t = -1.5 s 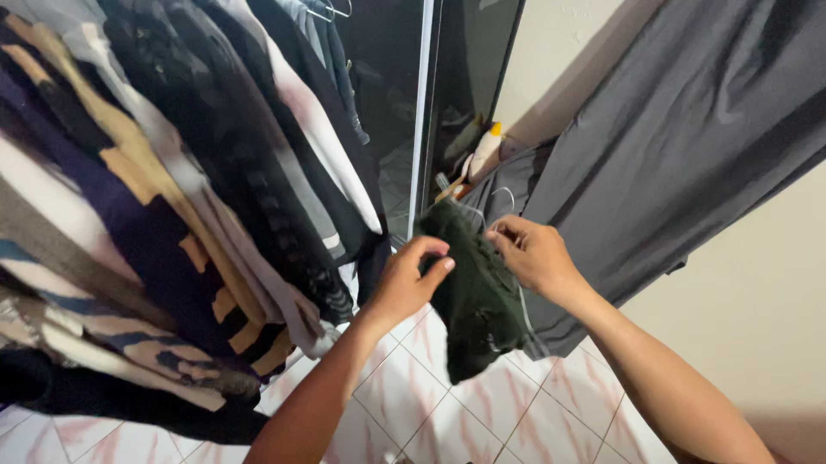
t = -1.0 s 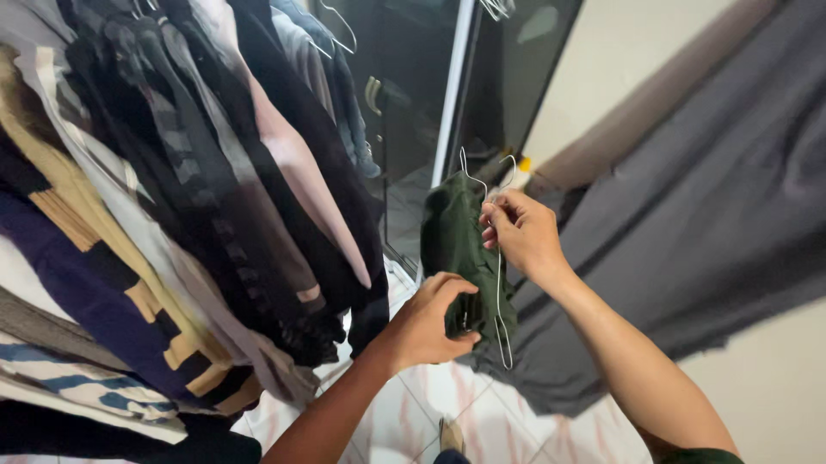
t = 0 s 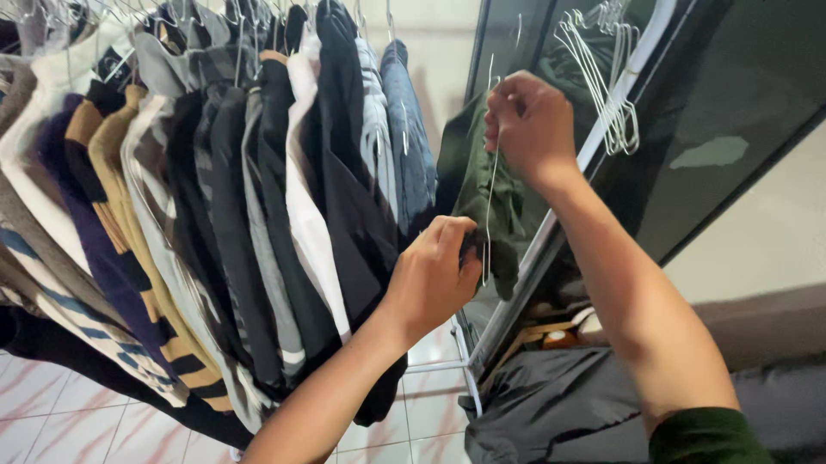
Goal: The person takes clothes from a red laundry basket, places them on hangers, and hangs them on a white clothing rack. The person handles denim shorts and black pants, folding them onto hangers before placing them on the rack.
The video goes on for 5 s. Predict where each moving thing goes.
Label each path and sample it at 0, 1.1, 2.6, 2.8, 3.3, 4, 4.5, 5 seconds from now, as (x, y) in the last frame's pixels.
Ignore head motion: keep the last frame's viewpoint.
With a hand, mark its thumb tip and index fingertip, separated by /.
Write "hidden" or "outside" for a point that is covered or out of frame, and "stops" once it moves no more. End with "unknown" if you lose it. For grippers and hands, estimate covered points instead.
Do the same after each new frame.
green shorts on wire hanger: (485, 200) (469, 133) (463, 153) (463, 153) (463, 153) hidden hidden hidden
left hand: (470, 253)/(468, 226) (463, 158)/(460, 130) (476, 335)/(474, 294) (485, 351)/(485, 310) (522, 444)/(542, 401) outside outside unknown
right hand: (493, 98)/(491, 104) (447, 10)/(446, 22) (514, 319)/(535, 284) (529, 357)/(556, 319) outside/(619, 460) outside outside unknown

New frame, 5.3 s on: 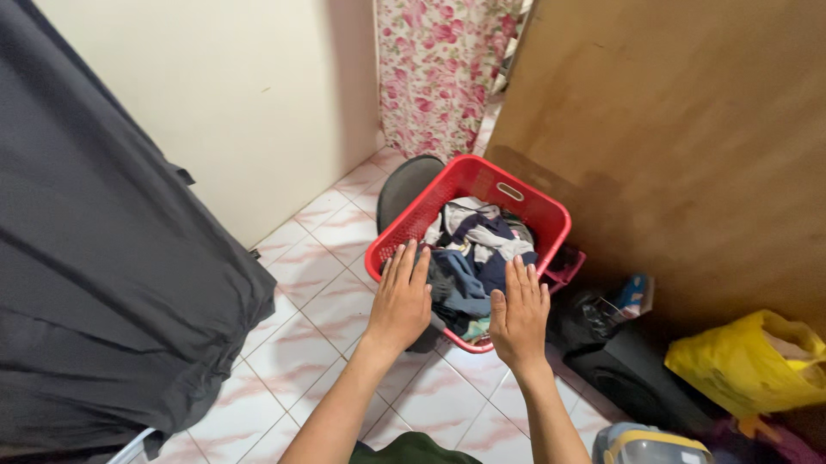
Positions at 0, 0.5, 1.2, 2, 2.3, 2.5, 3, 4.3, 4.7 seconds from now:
blue denim shorts: (461, 284) (461, 284) (443, 257) (460, 252) (503, 251) (522, 253) (524, 253) (522, 295) (533, 277)
left hand: (429, 289)/(424, 249) (450, 287)/(449, 251) (426, 271)/(421, 246) (448, 272)/(431, 255) (477, 271)/(440, 254) (472, 261)/(455, 252) (467, 263)/(452, 255) (538, 291)/(502, 263) (443, 303)/(431, 290)
right hand: (497, 293)/(510, 263) (521, 300)/(534, 273) (448, 288)/(450, 266) (477, 244)/(478, 243) (502, 212)/(503, 217) (535, 198)/(535, 203) (552, 189)/(552, 195) (527, 298)/(514, 267) (564, 193)/(561, 188)

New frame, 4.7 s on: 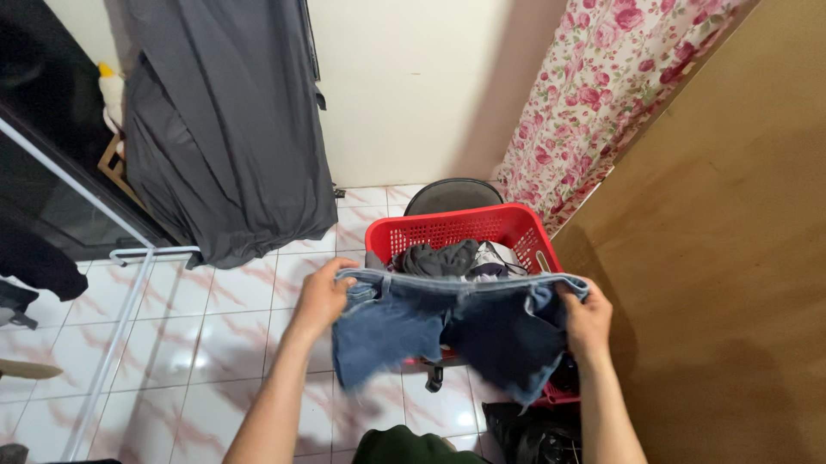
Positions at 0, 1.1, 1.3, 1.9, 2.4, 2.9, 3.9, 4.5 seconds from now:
blue denim shorts: (452, 325) (463, 325) (456, 334) (481, 345) (535, 362) (522, 335) (403, 327) (379, 339)
left hand: (357, 279)/(358, 264) (403, 285)/(395, 288) (442, 302)/(437, 302) (465, 333)/(462, 305) (502, 358)/(501, 318) (488, 321)/(486, 303) (402, 349)/(405, 334) (373, 340)/(384, 327)
right hand: (555, 286)/(555, 279) (526, 291)/(527, 288) (492, 304)/(493, 300) (531, 316)/(530, 307) (560, 316)/(559, 306) (593, 313)/(593, 308) (450, 331)/(446, 319) (433, 349)/(427, 338)

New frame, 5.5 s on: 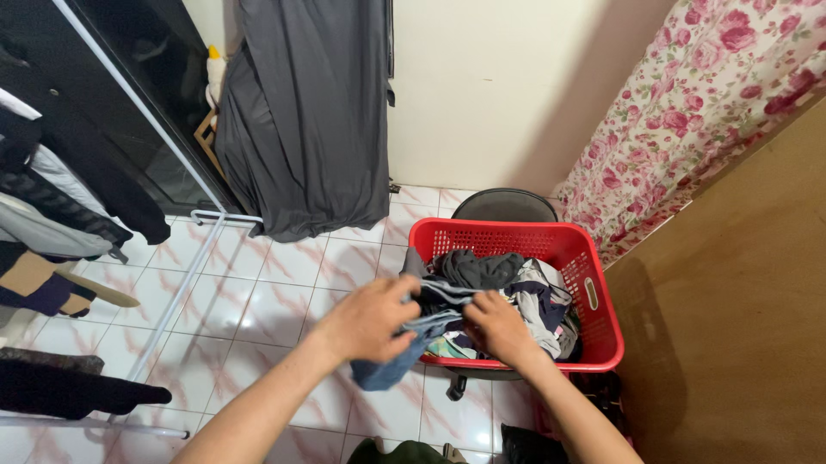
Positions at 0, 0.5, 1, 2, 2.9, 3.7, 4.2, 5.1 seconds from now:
blue denim shorts: (419, 325) (460, 316) (478, 357) (469, 357) (470, 367) (469, 362) (474, 368) (473, 356)
left hand: (405, 337)/(402, 320) (426, 303)/(413, 267) (449, 305)/(436, 280) (439, 387)/(434, 384) (421, 371)/(425, 377) (426, 369)/(427, 372) (426, 426)/(425, 412) (401, 449)/(394, 439)
right hand: (468, 328)/(471, 316) (522, 319)/(531, 318) (523, 304)/(528, 298) (514, 371)/(517, 378) (522, 378)/(529, 383) (520, 372)/(518, 373) (521, 383)/(517, 383) (522, 421)/(528, 422)

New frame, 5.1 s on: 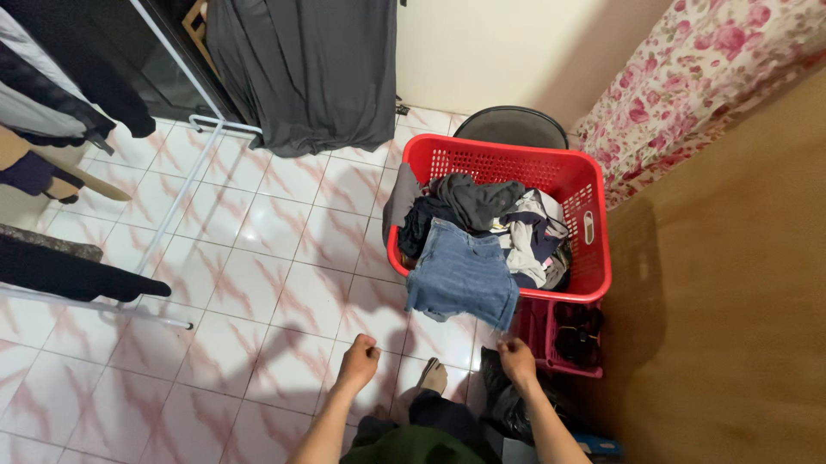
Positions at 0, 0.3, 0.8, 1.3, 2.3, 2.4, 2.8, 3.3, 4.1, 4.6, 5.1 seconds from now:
left hand: (379, 347)/(373, 338) (378, 329)/(373, 298) (334, 329)/(321, 287) (269, 345)/(245, 304) (152, 166)/(104, 125) (140, 149)/(90, 107) (87, 75)/(29, 29) outside outside outside outside
right hand: (496, 334)/(502, 336) (485, 334)/(501, 314) (474, 336)/(500, 306) (408, 321)/(424, 283) (229, 125)/(218, 79) (212, 110)/(199, 65) (135, 49)/(114, 1) outside outside outside outside

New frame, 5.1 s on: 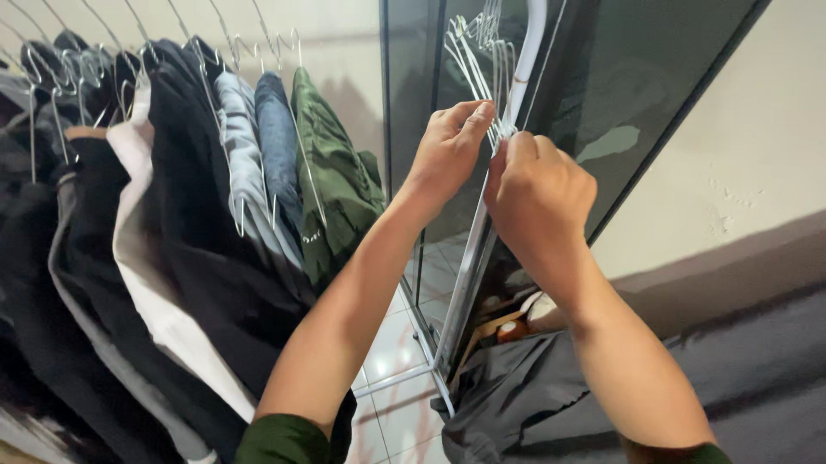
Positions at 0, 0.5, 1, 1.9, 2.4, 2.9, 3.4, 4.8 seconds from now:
white wire hanger: hidden (488, 88) (454, 126) (538, 415) outside outside outside hidden
left hand: (486, 105)/(490, 105) (481, 85)/(492, 83) (434, 173)/(437, 130) (461, 396)/(462, 379) outside outside outside unknown
right hand: (503, 144)/(513, 166) (494, 135)/(505, 156) (536, 209)/(543, 230) outside outside outside outside unknown

